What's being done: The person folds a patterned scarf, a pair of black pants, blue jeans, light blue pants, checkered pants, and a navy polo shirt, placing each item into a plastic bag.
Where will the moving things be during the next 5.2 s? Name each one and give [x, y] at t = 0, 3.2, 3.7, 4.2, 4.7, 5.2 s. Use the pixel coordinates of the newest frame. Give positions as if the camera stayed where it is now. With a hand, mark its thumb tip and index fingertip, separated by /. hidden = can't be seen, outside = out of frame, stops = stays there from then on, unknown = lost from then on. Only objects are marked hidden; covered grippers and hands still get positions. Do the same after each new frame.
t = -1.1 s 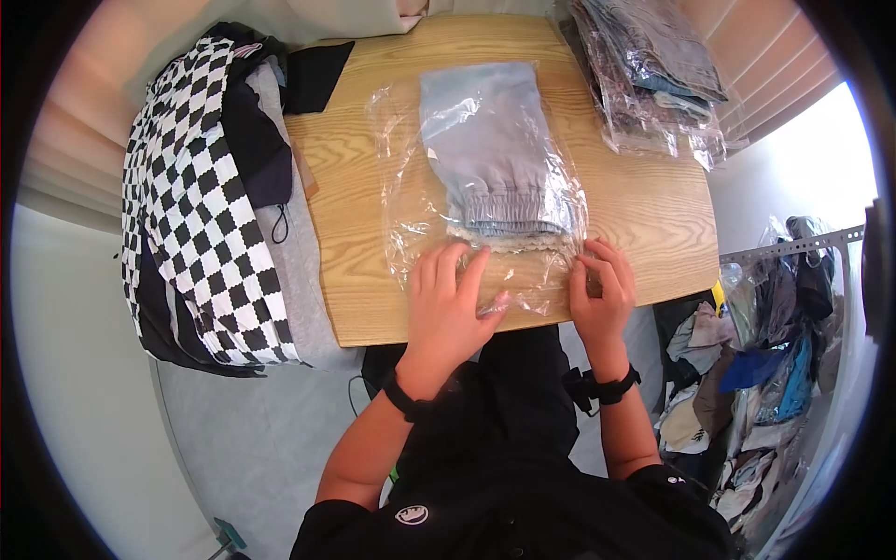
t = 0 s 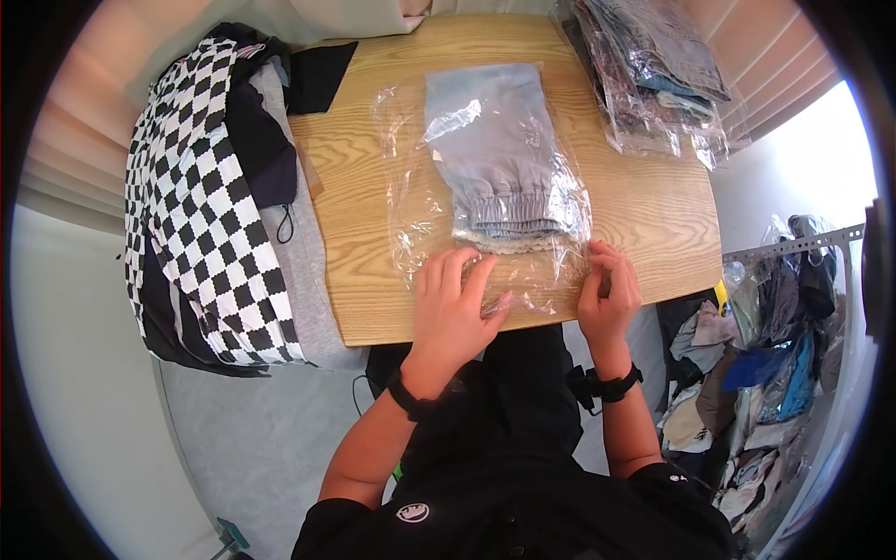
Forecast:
light blue pants in clear plastic bag: [494, 165] [494, 165] [494, 165] [493, 169] [513, 197] [538, 220]
right hand: [603, 264]/[600, 258] [600, 263]/[598, 260] [599, 263]/[598, 260] [598, 271]/[609, 249] [570, 342]/[562, 322] [601, 322]/[565, 303]

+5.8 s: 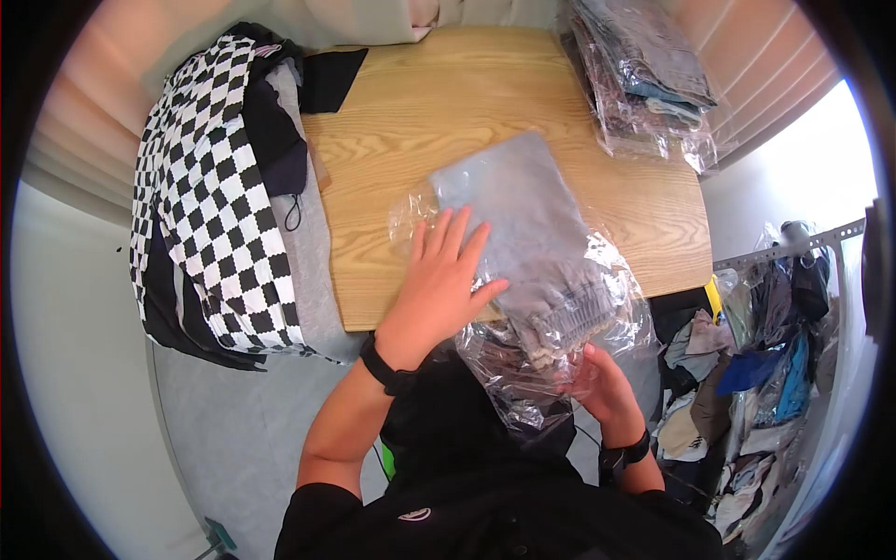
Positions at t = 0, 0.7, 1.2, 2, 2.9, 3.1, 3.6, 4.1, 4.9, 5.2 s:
light blue pants in clear plastic bag: [529, 252] [553, 268] hidden [643, 41] [660, 51] stops
black and white checkered pants: [207, 193] [207, 193] [207, 193] [207, 193] [192, 184] [164, 208] [202, 357] [279, 296] [481, 379] [496, 470]
left hand: [509, 279]/[492, 222] [441, 268]/[428, 238] [435, 264]/[424, 245] [431, 263]/[418, 248] [245, 301]/[247, 316] [210, 406]/[220, 392] [296, 538]/[303, 516] [175, 292]/[147, 272] [159, 299]/[154, 299] [106, 322]/[82, 313]
right hand: [586, 347]/[568, 335] [596, 351]/[606, 312] [839, 124]/[833, 101] [690, 72]/[685, 73] [589, 291]/[598, 275] [552, 290]/[557, 280] [273, 289]/[255, 238] [276, 222]/[284, 193] [816, 406]/[827, 372] [827, 447]/[842, 410]

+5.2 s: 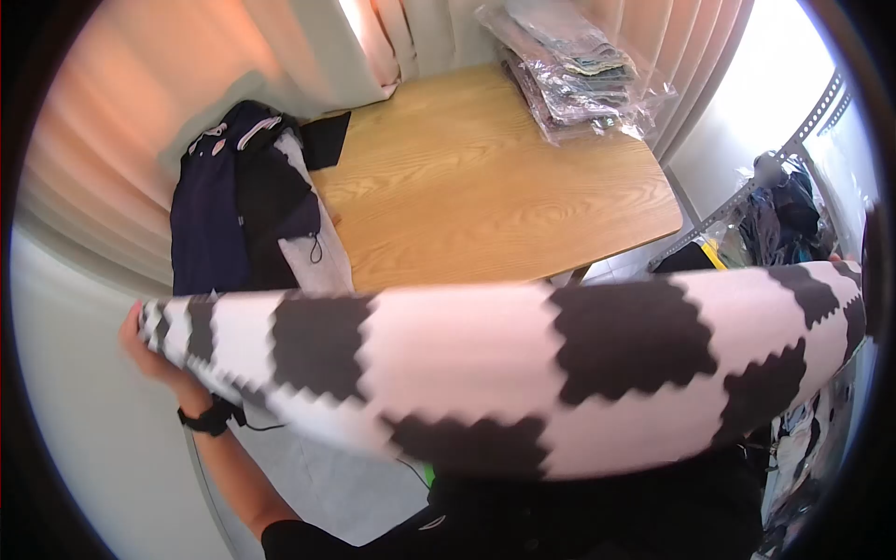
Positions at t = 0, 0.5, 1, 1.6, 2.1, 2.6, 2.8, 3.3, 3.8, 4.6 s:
black and white checkered pants: [490, 371] [499, 389] [475, 260] [447, 255] [445, 259] [490, 259] [486, 261] [517, 245] [500, 230] [498, 233]
left hand: [168, 313]/[146, 303] [197, 334]/[191, 323] [194, 252]/[187, 251] [234, 245]/[218, 254] [230, 243]/[213, 228] [425, 403]/[420, 372] [424, 414]/[416, 379] [392, 403]/[388, 392] [377, 428]/[378, 414] [389, 418]/[389, 409]
right hand: [838, 293]/[835, 253] [831, 280]/[827, 242] [760, 173]/[752, 166] [666, 169]/[675, 164] [668, 169]/[678, 164] [668, 293]/[661, 291] [641, 277]/[623, 268] [707, 262]/[693, 247] [740, 225]/[735, 188] [733, 183]/[722, 171]

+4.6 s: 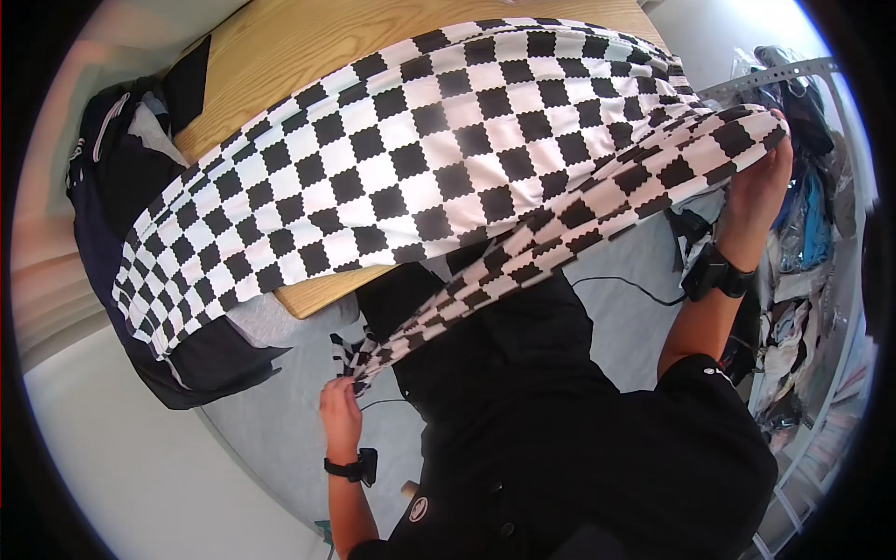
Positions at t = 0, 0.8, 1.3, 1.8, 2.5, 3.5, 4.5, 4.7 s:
black and white checkered pants: [427, 165] [431, 162] [344, 192] [323, 195] [323, 182] [307, 203] [474, 57] [329, 198]
left hand: [351, 386]/[349, 376] [491, 359]/[482, 338] [389, 396]/[392, 393] [363, 429]/[354, 422] [270, 441]/[256, 436] [285, 430]/[271, 422] [363, 178]/[367, 161] [252, 447]/[241, 439]
right hand: [783, 133]/[767, 106] [795, 144]/[777, 119] [781, 155]/[764, 129] unknown

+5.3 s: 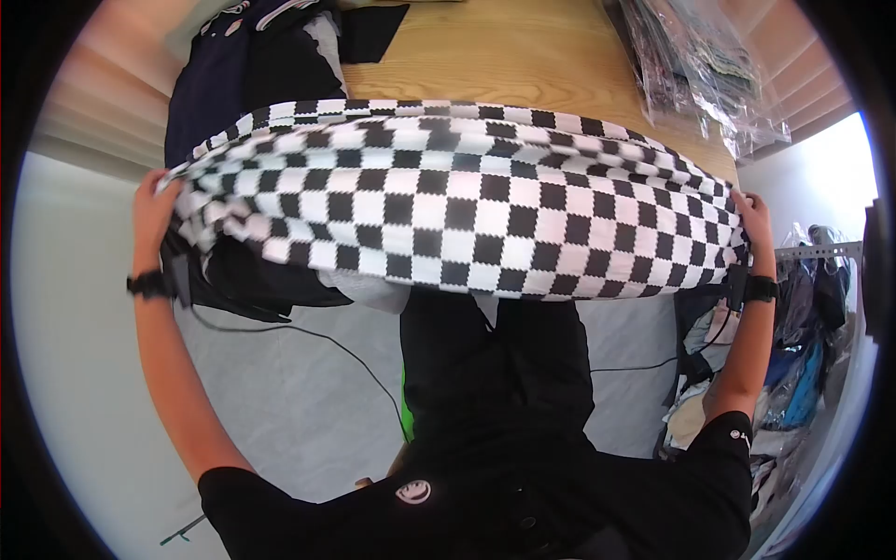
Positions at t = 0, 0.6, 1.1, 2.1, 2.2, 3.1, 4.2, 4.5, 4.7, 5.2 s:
black and white checkered pants: [476, 207] [464, 200] [483, 209] [427, 199] [430, 196] [392, 201] [453, 196] [453, 202] [455, 198] [447, 199]
left hand: [181, 185]/[175, 177] [169, 154]/[173, 154] [193, 167]/[194, 184] [196, 213]/[173, 189] [197, 193]/[170, 174] [169, 232]/[171, 236] [194, 218]/[186, 212] [266, 147]/[266, 119] [276, 136]/[271, 118] [270, 136]/[263, 132]
right hand: [742, 190]/[749, 193] [767, 208]/[771, 206] [744, 221]/[751, 225] [746, 204]/[764, 196] [743, 199]/[760, 189] [748, 206]/[761, 202] [658, 279]/[657, 276] [631, 182]/[636, 146] [606, 152]/[607, 130] [603, 136]/[607, 131]

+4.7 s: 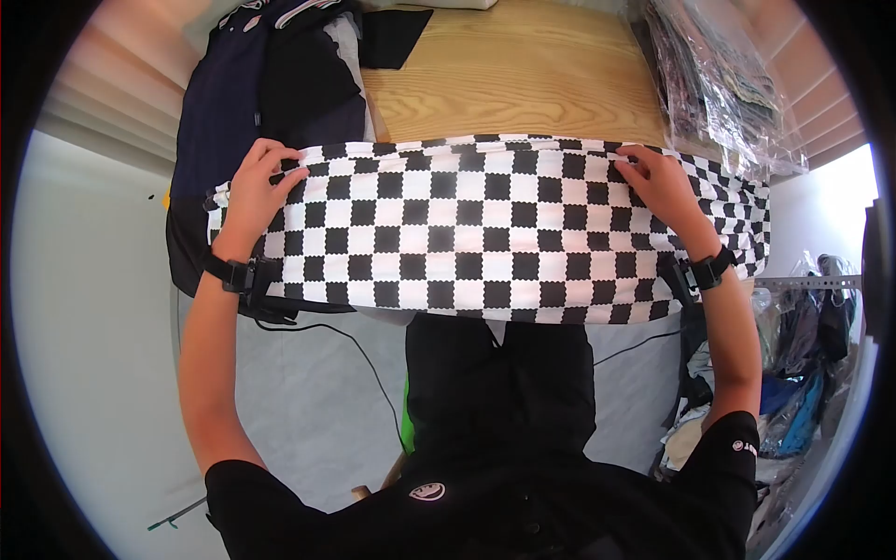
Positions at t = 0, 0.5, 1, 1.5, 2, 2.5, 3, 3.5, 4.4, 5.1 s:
black and white checkered pants: [490, 228] [482, 230] [482, 229] [487, 234] [503, 236] [519, 238] [495, 237] [484, 237] [464, 234] [456, 237]
left hand: [308, 173]/[302, 156] [302, 173]/[294, 170] [309, 165]/[304, 159] [313, 166]/[304, 161] [333, 160]/[324, 162] [312, 176]/[294, 163] [224, 270]/[210, 279] [223, 267]/[208, 257] [211, 203]/[208, 200] [218, 282]/[224, 296]
right hand: [625, 171]/[623, 150] [620, 156]/[622, 151] [609, 158]/[613, 155] [607, 150]/[608, 142] [595, 150]/[595, 144] [598, 148]/[592, 142] [599, 152]/[592, 139] [600, 147]/[600, 141] [602, 142]/[606, 137] [695, 250]/[694, 238]

